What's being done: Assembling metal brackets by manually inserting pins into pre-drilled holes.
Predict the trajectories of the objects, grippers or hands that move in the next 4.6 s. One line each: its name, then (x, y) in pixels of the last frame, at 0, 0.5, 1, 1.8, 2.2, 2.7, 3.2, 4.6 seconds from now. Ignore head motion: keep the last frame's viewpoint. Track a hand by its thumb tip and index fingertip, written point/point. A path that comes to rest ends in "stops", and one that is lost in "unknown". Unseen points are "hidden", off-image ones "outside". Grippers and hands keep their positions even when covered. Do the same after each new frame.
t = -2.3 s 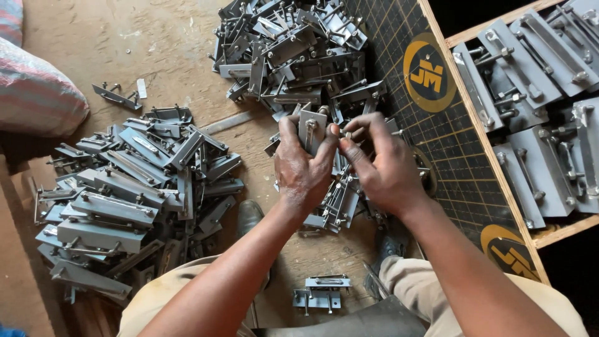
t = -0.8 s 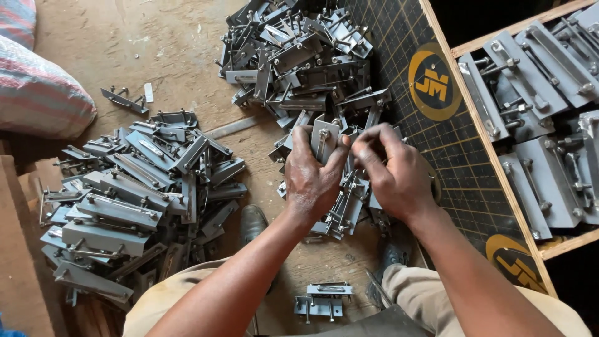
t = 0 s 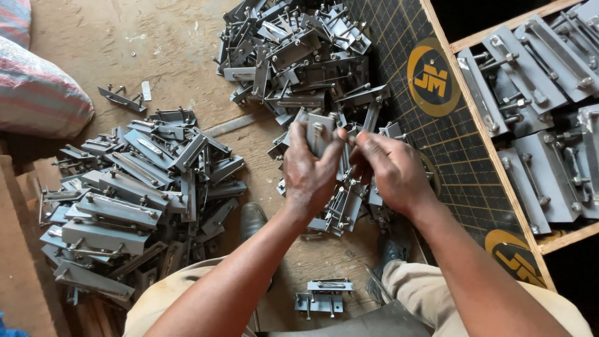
gray metal angle bracket with bolts: (318, 140) (300, 138) (296, 138) (299, 137) (297, 137) (296, 137) (299, 138) (327, 146)
left hand: (342, 137)/(317, 136) (318, 118)/(301, 133) (315, 118)/(301, 135) (317, 118)/(302, 136) (316, 118)/(302, 136) (316, 119)/(303, 136) (320, 120)/(303, 137) (348, 145)/(323, 135)
right hand: (362, 138)/(358, 165) (341, 169)/(353, 187) (335, 166)/(351, 181) (337, 169)/(350, 180) (331, 174)/(347, 180) (334, 175)/(347, 175) (338, 171)/(347, 183) (355, 140)/(347, 157)

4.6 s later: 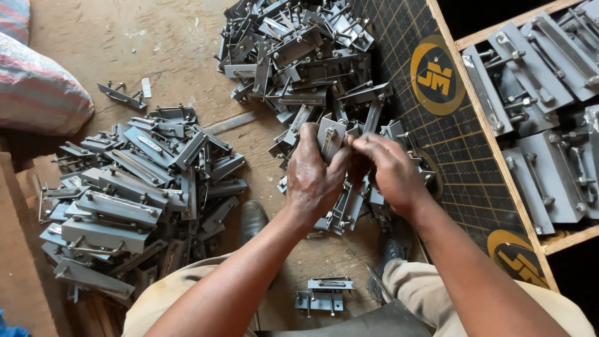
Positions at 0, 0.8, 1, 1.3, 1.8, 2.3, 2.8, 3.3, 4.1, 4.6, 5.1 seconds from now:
gray metal angle bracket with bolts: (328, 145) (329, 156) (326, 157) (326, 163) (339, 150) (326, 123) (94, 90) (56, 166) (75, 167) stops
left hand: (349, 144)/(324, 134) (301, 111)/(350, 121) (274, 111)/(349, 116) (278, 112)/(341, 122) (289, 104)/(332, 107) (265, 109)/(289, 100) (150, 121)/(158, 107) (35, 139)/(57, 145) (97, 101)/(122, 108) (208, 85)/(225, 96) (231, 84)/(246, 95)
right hand: (356, 139)/(348, 156) (374, 127)/(354, 151) (361, 128)/(336, 153) (353, 133)/(319, 158) (361, 138)/(328, 162) (352, 109)/(313, 112) (116, 89)/(121, 79) (76, 154)/(73, 153) (242, 186)/(245, 181) (309, 172)/(315, 171) (318, 160)/(332, 169)

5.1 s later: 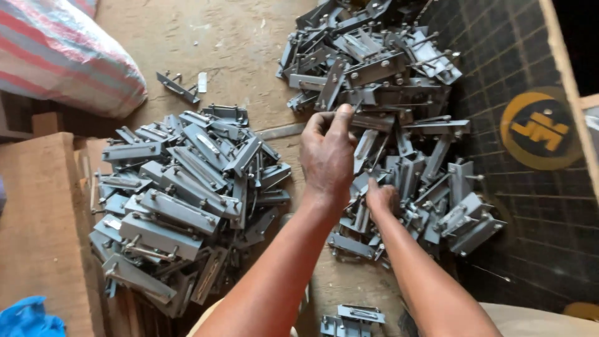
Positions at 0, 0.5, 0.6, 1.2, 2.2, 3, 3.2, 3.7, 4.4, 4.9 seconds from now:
gray metal angle bracket with bolts: (366, 183) hidden hidden hidden (544, 206) (461, 191) (450, 203) (449, 214) (458, 218) (442, 220)
left hand: (348, 108)/(352, 119) (399, 114)/(402, 126) (407, 116)/(408, 128) (408, 111)/(430, 136) (593, 232)/(529, 152) (469, 167)/(457, 159) (460, 165)/(454, 178) (463, 177)/(455, 198) (483, 187)/(467, 214) (452, 176)/(441, 207)
right hand: (366, 182)/(377, 192) (397, 186)/(396, 180) (399, 192)/(402, 179) (476, 213)/(461, 218) (562, 205)/(537, 186) (527, 187)/(521, 157) (510, 190)/(514, 163) (498, 182)/(473, 197) (492, 185)/(472, 214) (474, 200)/(474, 192)

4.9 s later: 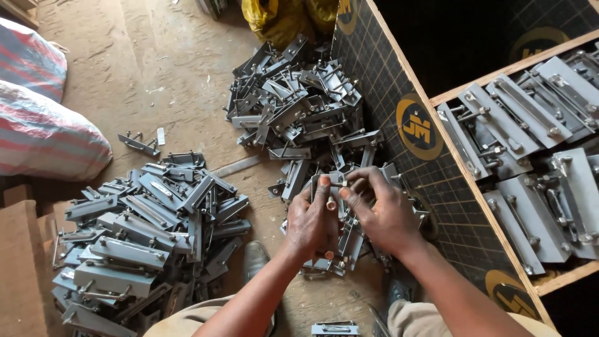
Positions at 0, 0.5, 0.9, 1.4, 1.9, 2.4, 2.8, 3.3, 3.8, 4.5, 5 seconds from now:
gray metal angle bracket with bolts: (328, 212) (321, 212) (316, 207) (327, 208) (330, 210) (328, 208) (331, 209) (330, 210) (321, 204) (315, 197) (318, 197)
left hand: (326, 174)/(333, 202) (300, 166)/(324, 201) (300, 169)/(335, 182) (326, 177)/(336, 198) (328, 179)/(333, 198) (329, 178)/(336, 195) (329, 181)/(335, 200) (334, 182)/(340, 202) (317, 174)/(325, 189) (334, 187)/(318, 190) (337, 194)/(310, 178)
right hand: (344, 190)/(350, 184) (338, 207)/(340, 207) (325, 224)/(328, 216) (347, 186)/(349, 187) (353, 178)/(348, 204) (345, 186)/(349, 189) (351, 180)/(346, 195) (340, 187)/(347, 189) (349, 184)/(352, 185) (341, 191)/(345, 197) (346, 181)/(344, 210)

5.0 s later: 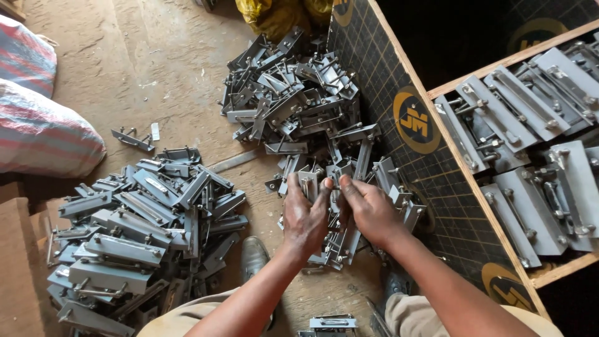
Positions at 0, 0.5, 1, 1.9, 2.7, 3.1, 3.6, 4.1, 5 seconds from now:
gray metal angle bracket with bolts: (312, 192) (308, 192) (314, 194) (312, 192) (318, 195) (323, 197) (320, 198) (306, 201) (295, 198)
left hand: (331, 188)/(304, 173) (325, 186)/(307, 177) (330, 187)/(311, 178) (332, 186)/(312, 177) (316, 175)/(313, 193) (321, 175)/(313, 191) (313, 170)/(303, 185) (308, 173)/(291, 178) (307, 170)/(294, 179)
right hand: (339, 175)/(337, 204) (336, 185)/(337, 197) (340, 179)/(341, 209) (338, 179)/(339, 199) (335, 180)/(332, 197) (333, 187)/(337, 195) (333, 179)/(332, 193) (337, 177)/(332, 192) (326, 204)/(334, 221)

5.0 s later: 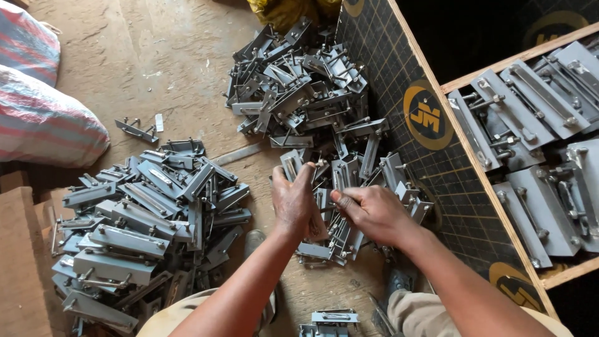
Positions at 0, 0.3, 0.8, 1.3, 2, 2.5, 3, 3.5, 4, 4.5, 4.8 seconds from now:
gray metal angle bracket with bolts: (304, 192) (305, 193) (306, 193) (306, 195) (306, 195) (305, 195) (310, 198) (322, 207) stops
left hand: (318, 164)/(303, 173) (314, 163)/(304, 170) (315, 165)/(303, 172) (316, 164)/(305, 169) (312, 166)/(303, 171) (314, 165)/(303, 172) (333, 170)/(320, 169) (338, 161)/(308, 172) stops
right hand: (336, 199)/(344, 216) (336, 197)/(347, 223) (335, 199)/(344, 209) (336, 201)/(343, 211) (329, 200)/(349, 214) (334, 210)/(339, 205) (340, 190)/(341, 168) (346, 178)/(345, 184) (351, 175)/(348, 200) (344, 179)/(345, 191) (344, 182)/(343, 189)

